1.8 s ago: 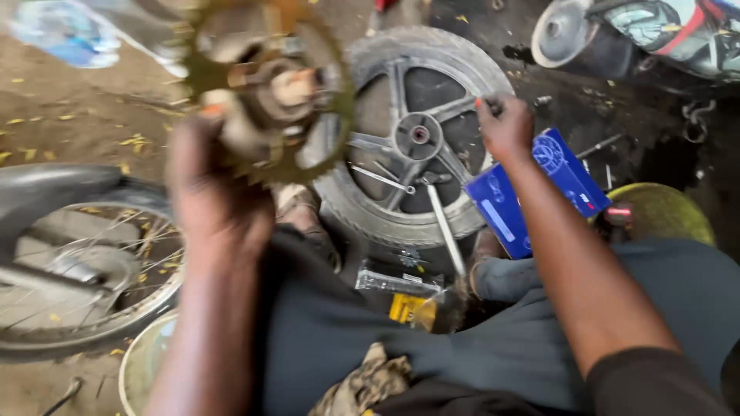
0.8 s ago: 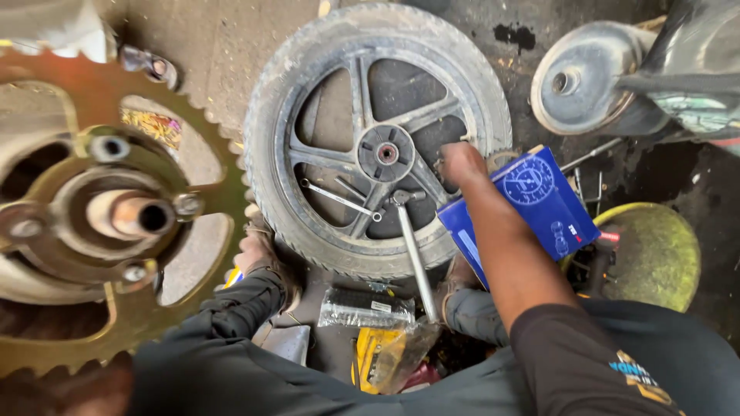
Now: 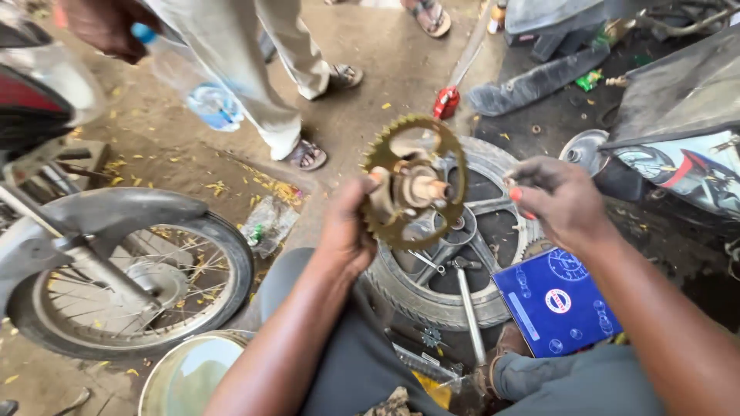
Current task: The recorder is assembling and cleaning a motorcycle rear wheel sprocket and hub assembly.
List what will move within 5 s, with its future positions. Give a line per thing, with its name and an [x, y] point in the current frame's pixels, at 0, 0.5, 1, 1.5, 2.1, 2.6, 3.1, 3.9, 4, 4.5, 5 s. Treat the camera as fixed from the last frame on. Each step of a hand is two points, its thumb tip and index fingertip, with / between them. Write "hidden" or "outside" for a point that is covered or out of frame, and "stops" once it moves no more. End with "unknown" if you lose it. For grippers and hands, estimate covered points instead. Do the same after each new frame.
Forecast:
gold sprocket and hub assembly: [414, 183] [425, 215] [418, 216] [417, 214] [419, 223] [418, 223] [416, 222] [418, 215] [415, 217] [414, 217] [398, 206]
small steel nut: [511, 185] [452, 221] [437, 211] [431, 213] hidden hidden hidden hidden hidden hidden hidden
left hand: [369, 181]/[377, 177] [408, 214]/[411, 201] [406, 217]/[405, 202] [404, 217]/[403, 201] [403, 217]/[409, 207] [400, 218]/[406, 206] [399, 218]/[404, 212] [400, 216]/[403, 204] [398, 216]/[401, 204] [400, 218]/[401, 206] [374, 206]/[379, 198]
right hand: [511, 193]/[508, 179] [436, 221]/[442, 202] [430, 221]/[431, 202] [430, 219]/[431, 200] [426, 217]/[440, 212] [427, 222]/[435, 207] [421, 219]/[433, 209] [420, 213]/[434, 207] [417, 213]/[433, 207] [418, 217]/[431, 210] [483, 208]/[475, 196]

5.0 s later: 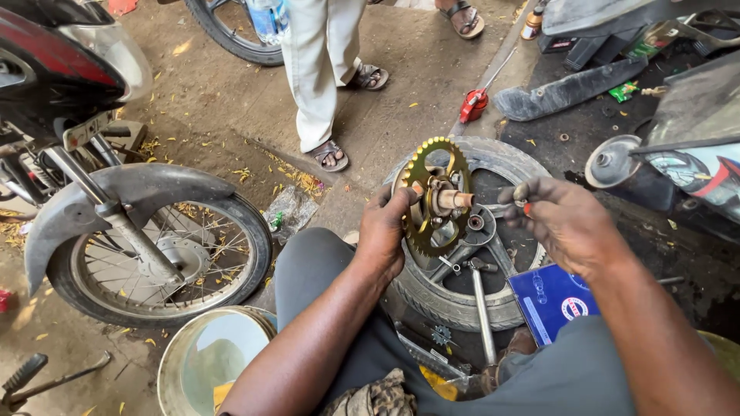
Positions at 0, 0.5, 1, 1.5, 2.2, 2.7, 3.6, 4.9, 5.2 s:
small steel nut: [519, 203] [494, 209] [443, 218] hidden hidden hidden hidden hidden hidden
left hand: [412, 193]/[417, 187] [407, 191]/[411, 181] [412, 193]/[415, 182] [415, 201]/[419, 189] [420, 202]/[421, 192] [419, 200]/[420, 190] [420, 199]/[416, 184] stops
right hand: [523, 206]/[515, 193] [506, 214]/[489, 196] [452, 226]/[450, 204] [447, 235]/[451, 218] [442, 224]/[454, 228] [439, 224]/[452, 230] [444, 236]/[448, 218] [445, 238]/[446, 225] [446, 235]/[455, 227]

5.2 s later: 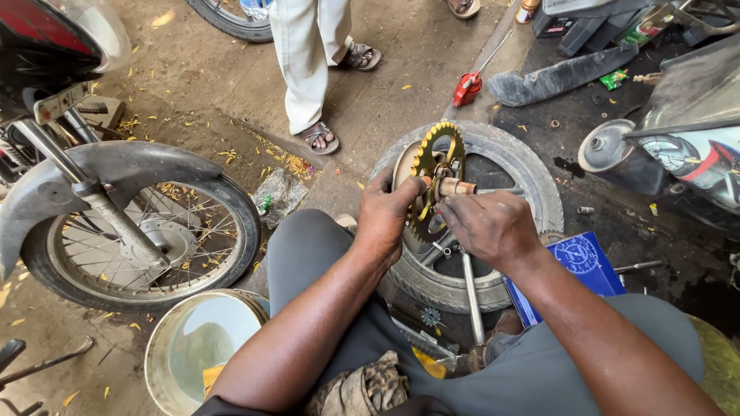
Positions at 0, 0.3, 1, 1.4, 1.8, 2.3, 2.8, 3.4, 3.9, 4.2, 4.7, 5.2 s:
gold sprocket and hub assembly: [435, 181] [435, 181] [433, 185] [436, 186] [432, 188] [440, 194] [431, 188] [408, 190] [393, 181] [399, 182] [411, 172] [406, 179]
left hand: [420, 182]/[420, 169] [418, 181]/[419, 169] [415, 184]/[415, 172] [417, 183]/[416, 171] [416, 187]/[413, 174] [425, 196]/[426, 184] [405, 187]/[408, 172] [377, 184]/[379, 176] [354, 176]/[360, 172] [367, 180]/[376, 163] [383, 175]/[385, 159] [376, 185]/[376, 159]
right hand: [441, 216]/[451, 207] [443, 220]/[448, 204] [439, 221]/[443, 208] [438, 227]/[440, 210] [437, 217]/[445, 208] [449, 199]/[458, 186] [461, 221]/[472, 202] [329, 322]/[315, 308] unknown

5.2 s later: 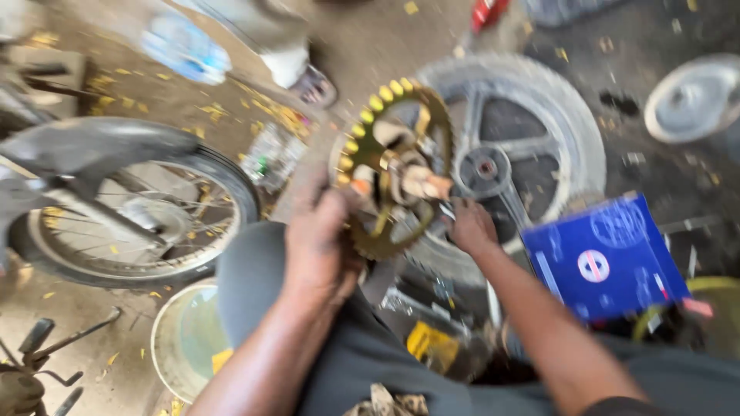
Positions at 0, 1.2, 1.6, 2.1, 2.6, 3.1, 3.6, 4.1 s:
gold sprocket and hub assembly: [395, 171] [413, 184] [416, 189] [421, 227] [439, 241] [439, 238] [427, 210] [419, 208]
silver ring spanner: [449, 211] [565, 198] [533, 211] [576, 255] [609, 224] [590, 244] [584, 233] [618, 239]
left hand: [353, 190]/[353, 143] [351, 179]/[369, 167] [377, 180]/[385, 168] [413, 208]/[416, 191] [431, 219]/[434, 200] [426, 221]/[429, 199] [401, 194]/[410, 178] [387, 192]/[397, 179]
right hand: [442, 223]/[453, 202] [518, 208]/[519, 188] [527, 207]/[543, 192] [503, 236]/[486, 210] [503, 251]/[487, 223] [504, 240]/[495, 217] [544, 202]/[523, 173] [634, 220]/[598, 198]

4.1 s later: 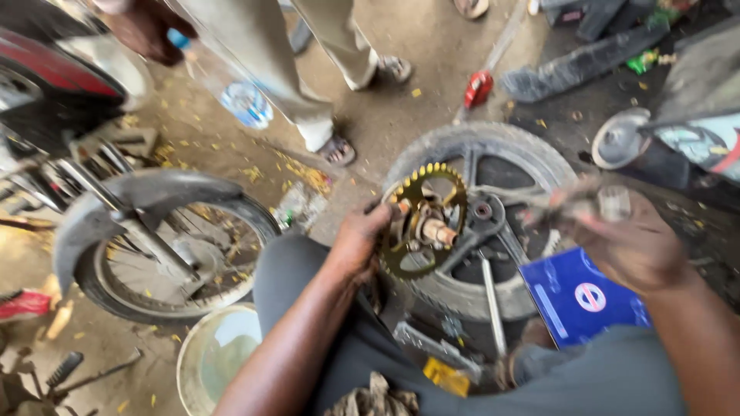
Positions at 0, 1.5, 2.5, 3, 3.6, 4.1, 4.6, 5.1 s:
gold sprocket and hub assembly: [422, 222] [428, 241] [428, 240] [422, 227] [424, 245] [415, 249] [429, 248] [440, 228]
silver ring spanner: [543, 201] [513, 189] [525, 198] [485, 251] [516, 197] [499, 210] [515, 219] [522, 221]
left hand: [397, 206]/[406, 200] [415, 225]/[422, 217] [407, 221]/[419, 212] [400, 210]/[409, 205] [427, 236]/[411, 218] [420, 238]/[406, 218] [411, 232]/[404, 216] [421, 217]/[423, 211]
right hand: [578, 215]/[554, 203] [483, 230]/[477, 213] [479, 235]/[481, 215] [461, 239]/[459, 244] [472, 245]/[471, 222] [460, 247]/[469, 225] [470, 240]/[481, 223] [466, 237]/[469, 237]

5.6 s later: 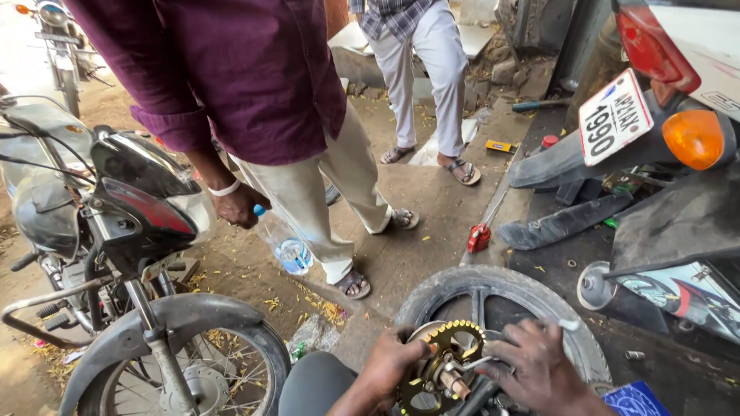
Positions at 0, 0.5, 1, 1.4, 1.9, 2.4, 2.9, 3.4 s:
gold sprocket and hub assembly: [439, 367] [432, 385] [430, 365] [433, 373] [425, 372] [426, 370] [429, 364] [424, 330]
silver ring spanner: [517, 346] [490, 342] [514, 342] [509, 324] [498, 326] [491, 344] [490, 378] [506, 350]
left hand: [430, 350]/[437, 340] [439, 366]/[431, 354] [414, 346]/[419, 343] [422, 351]/[423, 346] [423, 361]/[420, 345] [411, 350]/[414, 340] [416, 329]/[422, 332] [392, 315]/[400, 316]
right hand: [482, 367]/[489, 347] [473, 384]/[471, 362] [494, 373]/[476, 351] [481, 366]/[470, 344] [469, 361]/[474, 340] [470, 360]/[473, 348] [468, 365]/[467, 364] [488, 363]/[496, 349]

